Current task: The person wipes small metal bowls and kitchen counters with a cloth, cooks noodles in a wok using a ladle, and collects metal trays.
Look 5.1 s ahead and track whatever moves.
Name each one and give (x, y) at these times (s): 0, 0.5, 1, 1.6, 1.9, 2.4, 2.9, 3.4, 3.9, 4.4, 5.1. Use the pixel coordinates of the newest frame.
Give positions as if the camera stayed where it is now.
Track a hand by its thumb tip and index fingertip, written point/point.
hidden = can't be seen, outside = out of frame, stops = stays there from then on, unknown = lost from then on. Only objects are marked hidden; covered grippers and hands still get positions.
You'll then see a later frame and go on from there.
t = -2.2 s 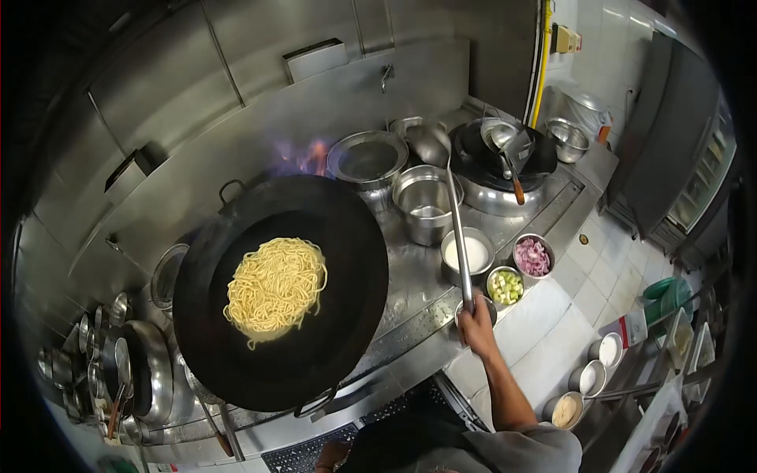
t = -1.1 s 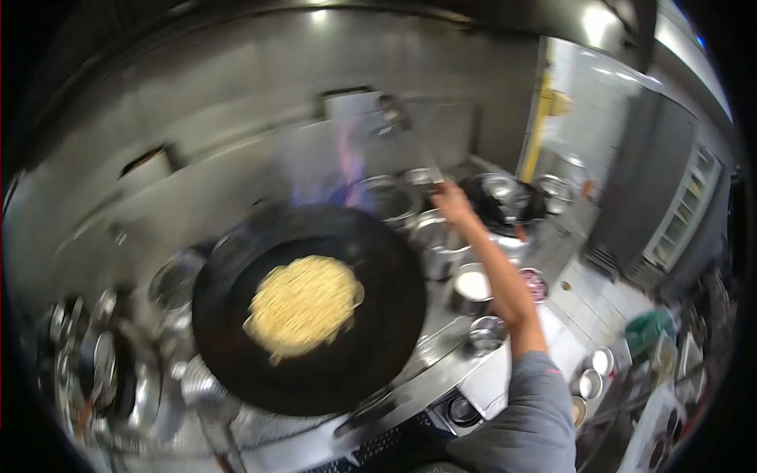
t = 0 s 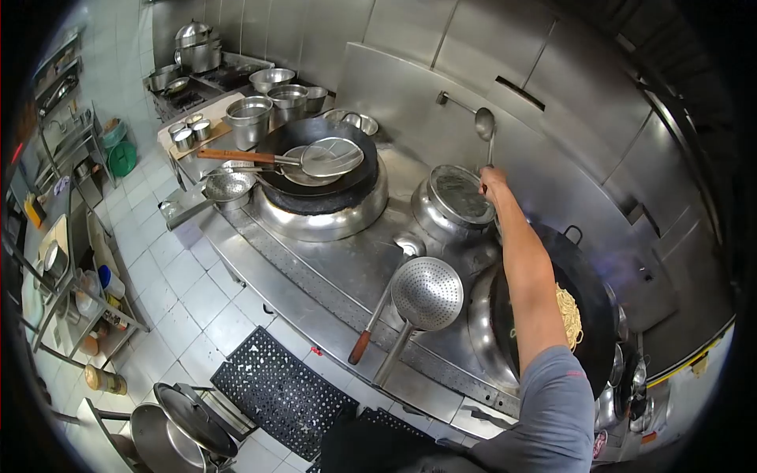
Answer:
long-handled metal ladle: (490, 144) (529, 153) (663, 326) (560, 429) (556, 420) hidden hidden hidden hidden hidden hidden
left hand: (287, 461)/(292, 461) (295, 428)/(291, 426) (315, 403)/(311, 402) (410, 443)/(411, 436) (451, 462)/(453, 456) outside outside outside outside outside outside
right hand: (482, 170)/(481, 173) (551, 192)/(556, 199) (631, 399)/(632, 401) (531, 462)/(539, 455) (523, 452)/(540, 440) outside outside outside outside (312, 462)/(311, 460) outside

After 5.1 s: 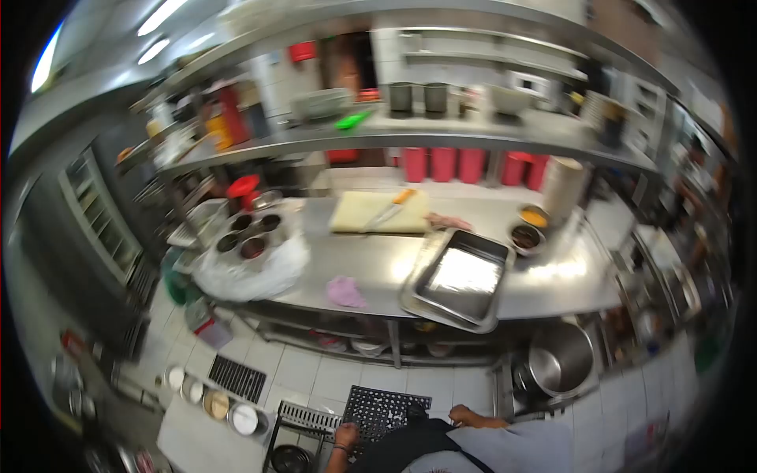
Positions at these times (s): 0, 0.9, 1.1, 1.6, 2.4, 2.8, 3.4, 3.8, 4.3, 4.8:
purple cloth: (345, 292) (345, 292) (345, 292) (345, 292) (259, 324) (211, 297) (169, 283) (177, 283) (202, 269) (231, 254)
left hand: (355, 424)/(360, 426) (354, 386)/(357, 390) (354, 385)/(355, 384) (296, 327)/(296, 327) (219, 339)/(222, 337) (177, 307)/(177, 307) (154, 300)/(160, 304) (170, 282)/(176, 280) (206, 248)/(215, 254) (225, 242)/(234, 249)
right hand: (456, 425)/(456, 421) (357, 306)/(359, 288) (358, 302)/(362, 283) (358, 304)/(358, 287) (260, 319)/(253, 318) (207, 289)/(205, 290) (164, 276)/(165, 279) (192, 251)/(196, 252) (439, 316)/(439, 343) (443, 307)/(447, 314)

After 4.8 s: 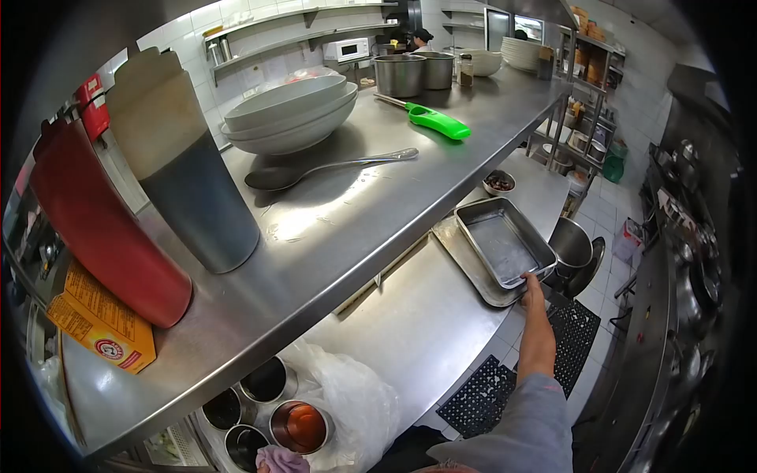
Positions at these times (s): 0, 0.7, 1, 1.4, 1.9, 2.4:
purple cloth: (283, 460) (310, 460) (322, 463) outside hidden hidden
stacked pair of metal trays: (497, 246) (500, 297) (479, 302) (345, 374) outside outside
left hand: (262, 461)/(273, 452) (289, 458)/(297, 445) (304, 462)/(310, 448) outside unknown
right hand: (521, 276)/(519, 279) (541, 335)/(539, 326) (540, 336)/(535, 335) (450, 385)/(428, 373) outside outside

